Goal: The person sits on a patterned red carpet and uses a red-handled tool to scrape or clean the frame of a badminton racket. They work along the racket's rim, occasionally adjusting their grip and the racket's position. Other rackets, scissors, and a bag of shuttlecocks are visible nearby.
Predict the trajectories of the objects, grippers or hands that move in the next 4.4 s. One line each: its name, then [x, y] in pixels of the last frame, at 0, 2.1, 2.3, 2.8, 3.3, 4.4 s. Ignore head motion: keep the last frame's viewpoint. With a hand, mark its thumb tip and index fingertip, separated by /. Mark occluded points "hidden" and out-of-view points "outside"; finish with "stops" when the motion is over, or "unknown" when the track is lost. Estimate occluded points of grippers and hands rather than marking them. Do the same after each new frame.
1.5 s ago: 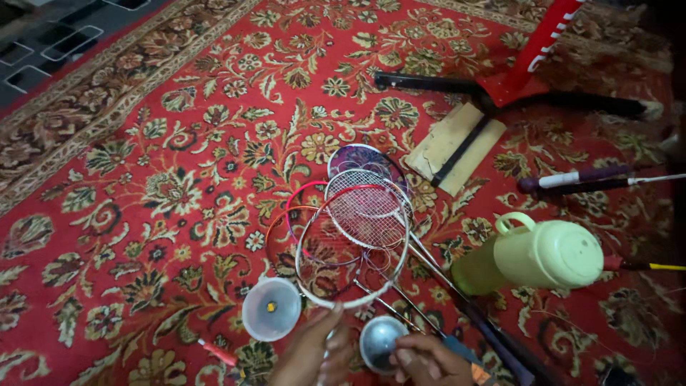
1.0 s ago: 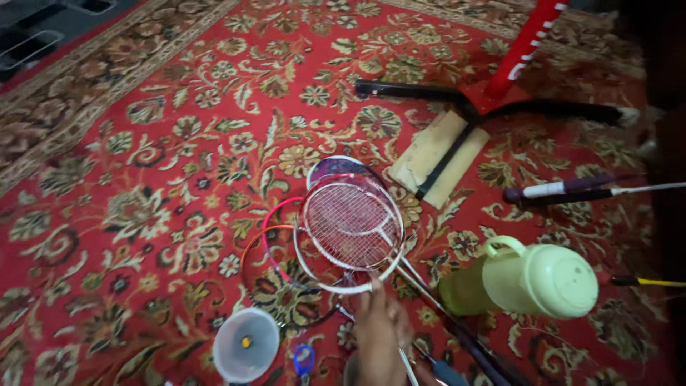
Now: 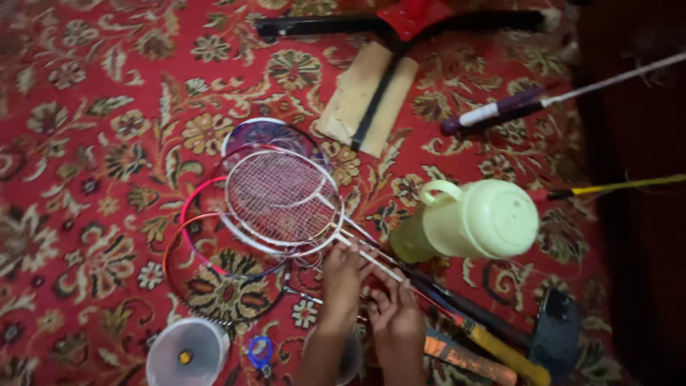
white and dark red unstrung badminton racket: [342, 238] [306, 310] stops
orange and black unstrung badminton racket: [289, 291] outside outside outside outside outside
right hand: [404, 280]/[390, 269] outside outside outside outside outside

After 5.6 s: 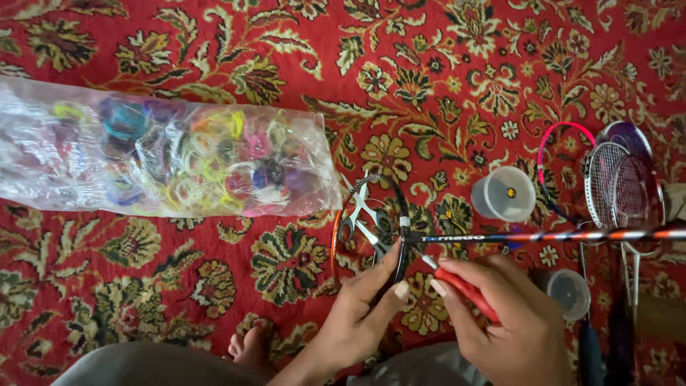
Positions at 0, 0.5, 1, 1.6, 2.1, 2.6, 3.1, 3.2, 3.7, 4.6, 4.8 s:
orange and black unstrung badminton racket: [414, 239] [426, 264] [436, 286] [432, 282] [433, 284] [435, 291] [429, 276] [427, 273] [427, 268] [434, 278] [431, 272]
red-handled tool with metal tip: [461, 286] [458, 306] [452, 320] [481, 338] [465, 327] [438, 322] [473, 335] [463, 337] [449, 329] [456, 332] [460, 339]
left hand: [403, 288]/[398, 239] [414, 305]/[413, 258] [409, 329]/[421, 277] [419, 320]/[421, 279] [420, 322]/[422, 283] [420, 326]/[421, 285] [415, 313]/[422, 280] [412, 310]/[417, 276] [412, 308]/[414, 278] [419, 316]/[424, 293] [418, 313]/[417, 286]
right hand: [443, 284]/[444, 257] [447, 296]/[441, 279] [446, 314]/[454, 300] [467, 327]/[468, 298] [458, 325]/[457, 300] [445, 330]/[444, 305] [472, 333]/[486, 305] [461, 325]/[468, 306] [446, 317]/[451, 297] [459, 333]/[456, 302] [454, 338]/[454, 308]

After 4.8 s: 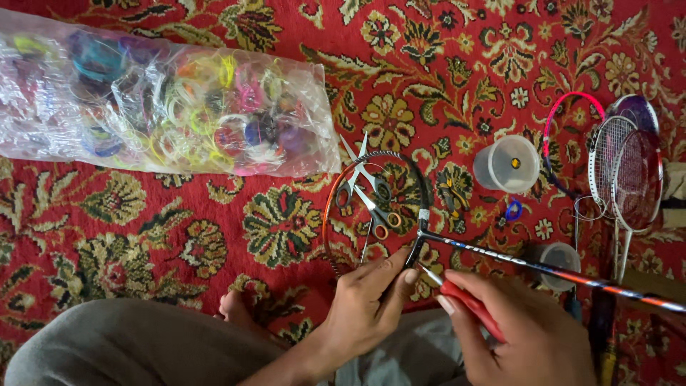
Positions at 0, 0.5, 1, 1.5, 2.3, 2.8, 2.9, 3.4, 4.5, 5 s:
orange and black unstrung badminton racket: [429, 235] [429, 237] [428, 232] [420, 215] [425, 229] [429, 219] [425, 211] [424, 214] [413, 184] [420, 194]
red-handled tool with metal tip: [464, 299] [436, 288] [442, 286] [446, 287] [445, 296] [443, 282] [454, 284] [441, 292] [440, 282] [442, 282]
left hand: [413, 276]/[413, 249] [414, 275]/[416, 271] [415, 276]/[415, 251] [406, 264]/[404, 239] [411, 274]/[410, 250] [413, 265]/[415, 255] [410, 258]/[411, 243] [404, 260]/[409, 252] [397, 249]/[397, 242] [400, 255]/[394, 260]
right hand: [449, 300]/[451, 272] [433, 297]/[435, 269] [432, 290]/[430, 262] [434, 283]/[435, 263] [433, 287]/[436, 278] [446, 289]/[441, 264] [449, 292]/[449, 252] [428, 292]/[432, 267] [420, 275]/[425, 253] [426, 275]/[429, 255]

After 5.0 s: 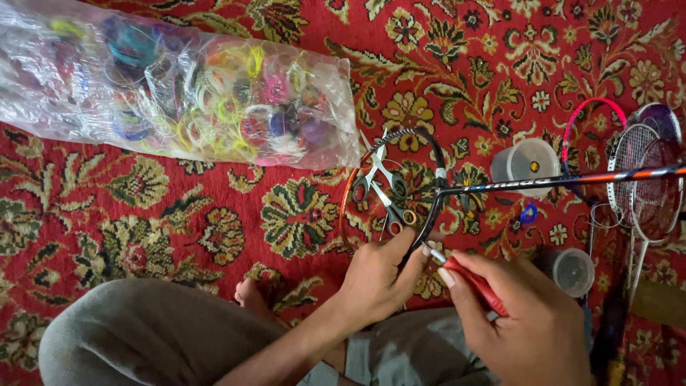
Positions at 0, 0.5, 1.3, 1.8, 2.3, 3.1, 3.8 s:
orange and black unstrung badminton racket: [447, 192] [443, 200] [453, 200] [458, 198] [441, 182] [444, 187] [417, 149]
red-handled tool with metal tip: [469, 279] [454, 287] [453, 276] [458, 276] [465, 281] [441, 266] [459, 264]
left hand: [425, 251]/[417, 257] [428, 258]/[417, 262] [435, 258]/[420, 261] [437, 259]/[419, 268] [430, 246]/[413, 258] [433, 255]/[427, 256] [417, 230]/[421, 230]
right hand: [453, 272]/[456, 252] [440, 281]/[445, 266] [462, 279]/[456, 260] [465, 281]/[458, 258] [443, 277]/[452, 254] [436, 275]/[432, 259] [437, 268]/[455, 243]

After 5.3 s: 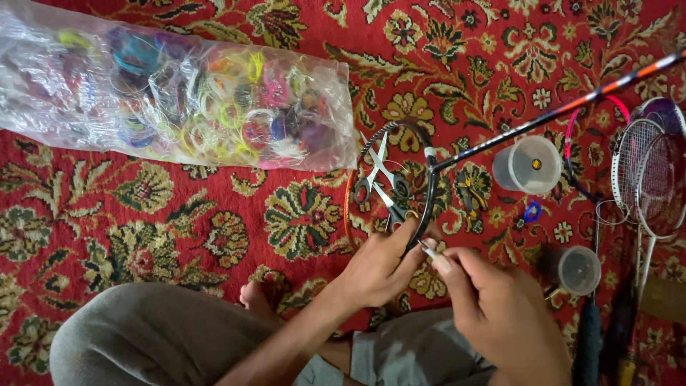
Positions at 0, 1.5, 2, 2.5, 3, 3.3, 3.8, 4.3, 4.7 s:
orange and black unstrung badminton racket: [439, 166] [438, 156] [440, 154] [406, 117] [416, 126] [426, 137] [435, 146] [439, 140] [423, 128]
red-handled tool with metal tip: [438, 259] [422, 259] [426, 253] [452, 259] [443, 258] [446, 267] [440, 276] [429, 251] [444, 270]
left hand: [424, 245]/[429, 243] [432, 249]/[437, 236] [422, 246]/[433, 234] [409, 214]/[420, 217] [417, 220]/[424, 228] [423, 230]/[424, 238] [433, 246]/[436, 241] [419, 235]/[427, 230] [418, 226]/[418, 230]
right hand: [441, 268]/[439, 262] [419, 270]/[424, 253] [434, 262]/[424, 258] [433, 259]/[446, 235] [426, 255]/[433, 236] [432, 263]/[437, 247] [426, 272]/[438, 261] [426, 260]/[434, 258] [424, 267]/[430, 245]

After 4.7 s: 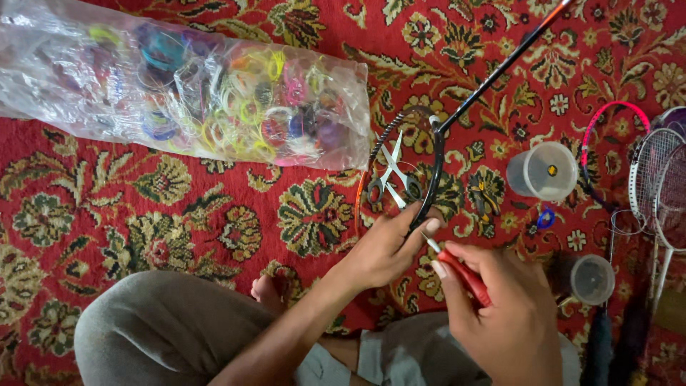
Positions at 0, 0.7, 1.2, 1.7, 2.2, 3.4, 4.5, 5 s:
orange and black unstrung badminton racket: [443, 129] [452, 135] [454, 141] [457, 141] [450, 131] [448, 124] [444, 116] [447, 121]
red-handled tool with metal tip: [460, 270] [445, 267] [436, 258] [436, 256] [452, 256] [446, 262] [449, 260] [434, 256]
left hand: [434, 226]/[434, 230] [436, 231]/[442, 232] [443, 238]/[443, 240] [439, 238]/[441, 238] [432, 231]/[442, 231] [436, 233]/[441, 223] [427, 225]/[430, 228] [438, 231]/[432, 236]

